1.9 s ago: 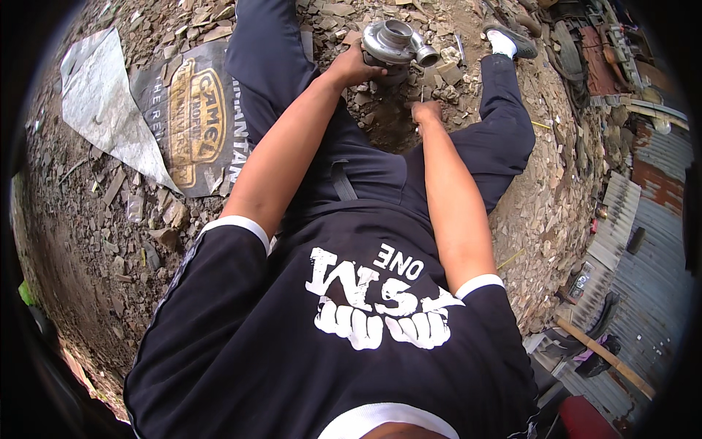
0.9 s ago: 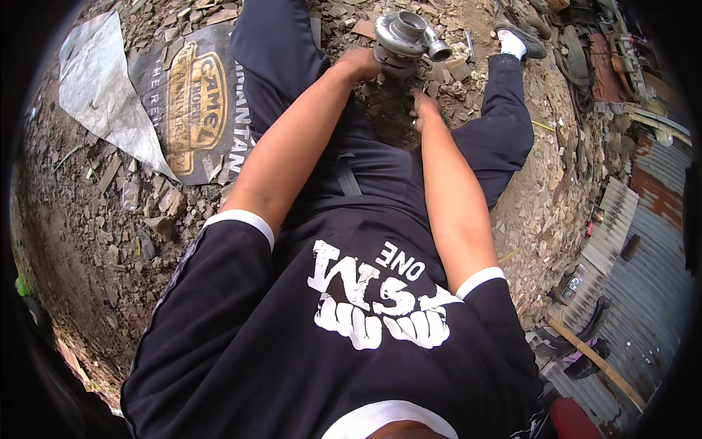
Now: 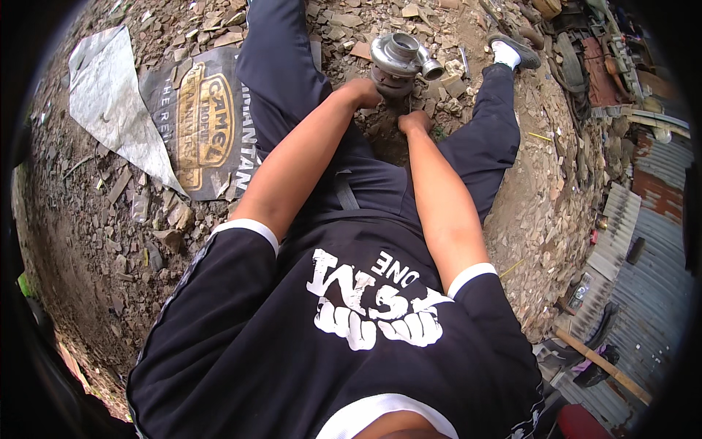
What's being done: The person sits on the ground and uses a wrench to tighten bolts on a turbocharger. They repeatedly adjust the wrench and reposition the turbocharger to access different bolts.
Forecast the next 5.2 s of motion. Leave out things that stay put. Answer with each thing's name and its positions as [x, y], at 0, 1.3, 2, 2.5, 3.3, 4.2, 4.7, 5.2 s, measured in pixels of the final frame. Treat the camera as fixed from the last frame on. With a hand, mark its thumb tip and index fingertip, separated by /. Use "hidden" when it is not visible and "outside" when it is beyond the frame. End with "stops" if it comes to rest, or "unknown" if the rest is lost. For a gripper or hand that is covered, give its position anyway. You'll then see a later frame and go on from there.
steel combination wrench: [407, 108] [444, 116] [442, 113] [441, 116] [441, 112] [434, 122] [428, 120] [423, 117]
left hand: [375, 99]/[369, 97] [412, 110]/[414, 103] [405, 104]/[407, 98] [406, 105]/[411, 95] [406, 105]/[410, 95] [394, 114]/[394, 100] [383, 94]/[376, 82] [375, 76]/[368, 69]
right hand: [399, 118]/[412, 123] [422, 108]/[423, 109] [413, 111]/[416, 106] [413, 114]/[416, 105] [412, 112]/[416, 105] [414, 106]/[416, 105] [413, 100]/[412, 100] [409, 101]/[407, 103]

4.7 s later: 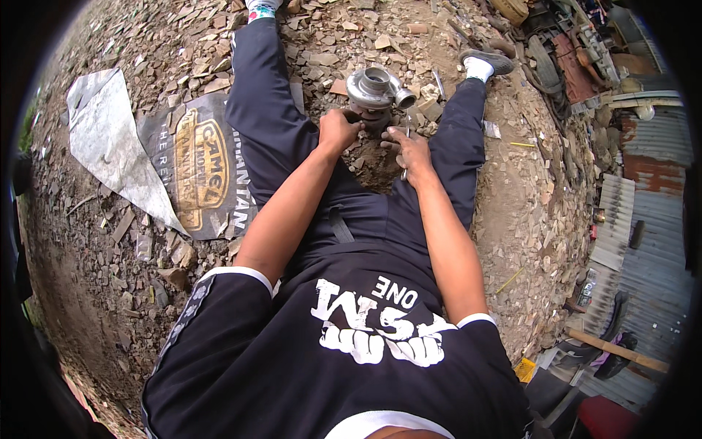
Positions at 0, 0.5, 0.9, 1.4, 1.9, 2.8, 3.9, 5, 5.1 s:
left hand: [363, 127]/[355, 117] [353, 111]/[346, 105] [358, 114]/[347, 106] [357, 116]/[347, 108] [359, 115]/[349, 108] stops

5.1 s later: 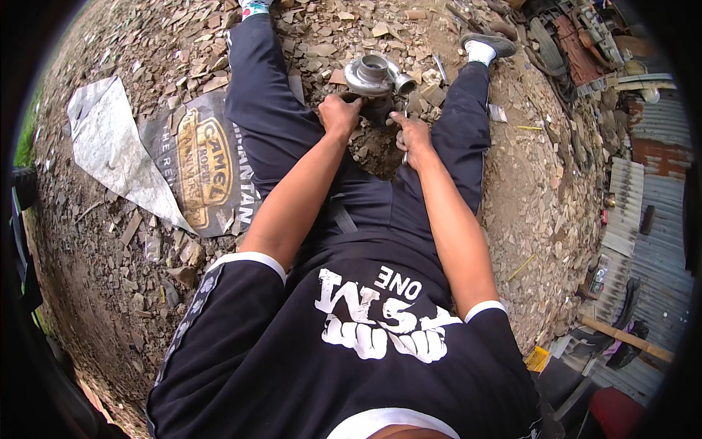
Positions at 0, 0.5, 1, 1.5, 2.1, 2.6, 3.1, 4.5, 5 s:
steel combination wrench: [405, 132] [386, 123] [383, 124] [393, 118] [392, 119] [391, 119] [394, 121] [393, 120] [387, 129]
right hand: [390, 113]/[386, 121] [383, 105]/[389, 115] [380, 96]/[380, 104] [402, 97]/[397, 100] [397, 96]/[395, 102] [398, 96]/[395, 100] [399, 96]/[396, 100] [397, 100]/[395, 102] [381, 106]/[380, 111]

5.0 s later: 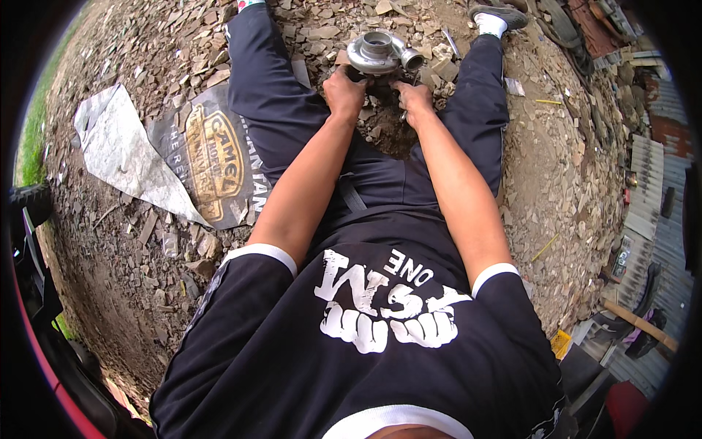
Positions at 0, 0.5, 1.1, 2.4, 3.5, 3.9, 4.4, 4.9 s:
steel combination wrench: [404, 108] [420, 109] [387, 109] [402, 100] [377, 101] [370, 103] [369, 103] [374, 99]
left hand: [372, 81]/[353, 69] [369, 81]/[354, 71] [374, 75]/[369, 76] [372, 77]/[369, 78] [372, 77]/[359, 82] [367, 79]/[353, 84] stops
right hand: [396, 84]/[395, 89] [411, 96]/[407, 99] [380, 96]/[378, 100] [383, 86]/[389, 95] [372, 88]/[373, 95] [370, 90]/[370, 95] [368, 86]/[373, 95] [372, 87]/[376, 89]

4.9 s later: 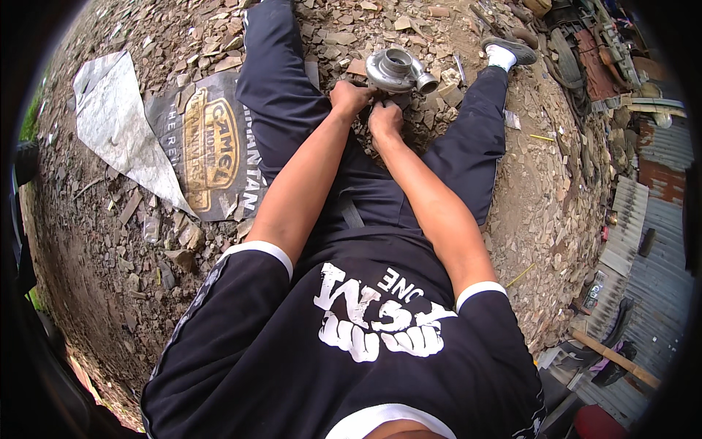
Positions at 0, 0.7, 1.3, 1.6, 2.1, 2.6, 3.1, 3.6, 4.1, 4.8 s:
silver turbocharger: [395, 74] [373, 75] [376, 79] [374, 78] [379, 80] [374, 81] [376, 78] [377, 81] [381, 75] [383, 74]
steel combination wrench: [376, 112] [380, 122] [375, 118] [374, 126] [394, 120] [390, 126] [425, 99] [418, 112] [422, 110] [400, 106]
left hand: [377, 91]/[354, 96] [369, 102]/[367, 102] [346, 76]/[329, 66] [368, 64]/[345, 57] [376, 74]/[355, 60] [378, 75]/[357, 61] [347, 56]/[356, 66] [367, 68]/[342, 87] [380, 69]/[350, 65] [383, 68]/[350, 63]
right hand: [376, 100]/[379, 103] [380, 105]/[385, 115] [368, 112]/[374, 112] [371, 110]/[368, 113] [383, 110]/[379, 116] [385, 119]/[388, 126] [403, 91]/[408, 94] [413, 96]/[406, 96] [413, 112]/[410, 101] [401, 109]/[401, 108]

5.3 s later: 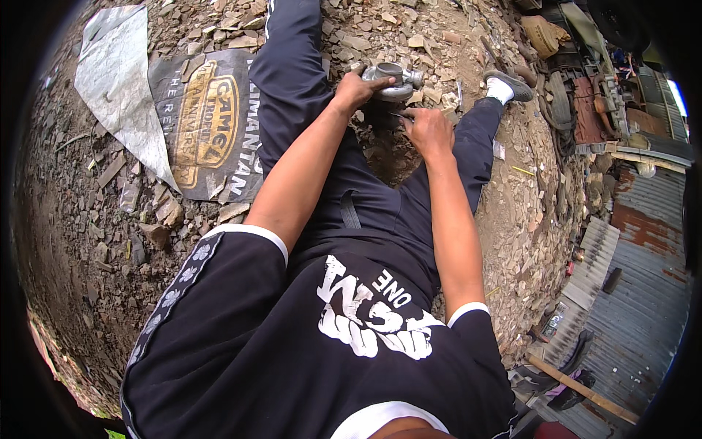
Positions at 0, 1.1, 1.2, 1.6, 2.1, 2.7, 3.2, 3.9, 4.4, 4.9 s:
right hand: [406, 121]/[407, 115] [409, 136]/[407, 123] [407, 136]/[406, 123] [409, 130]/[409, 128] [397, 126]/[400, 129] [410, 127]/[410, 115] [407, 137]/[408, 126] [399, 127]/[399, 122] [402, 135]/[400, 122] [394, 133]/[395, 126]

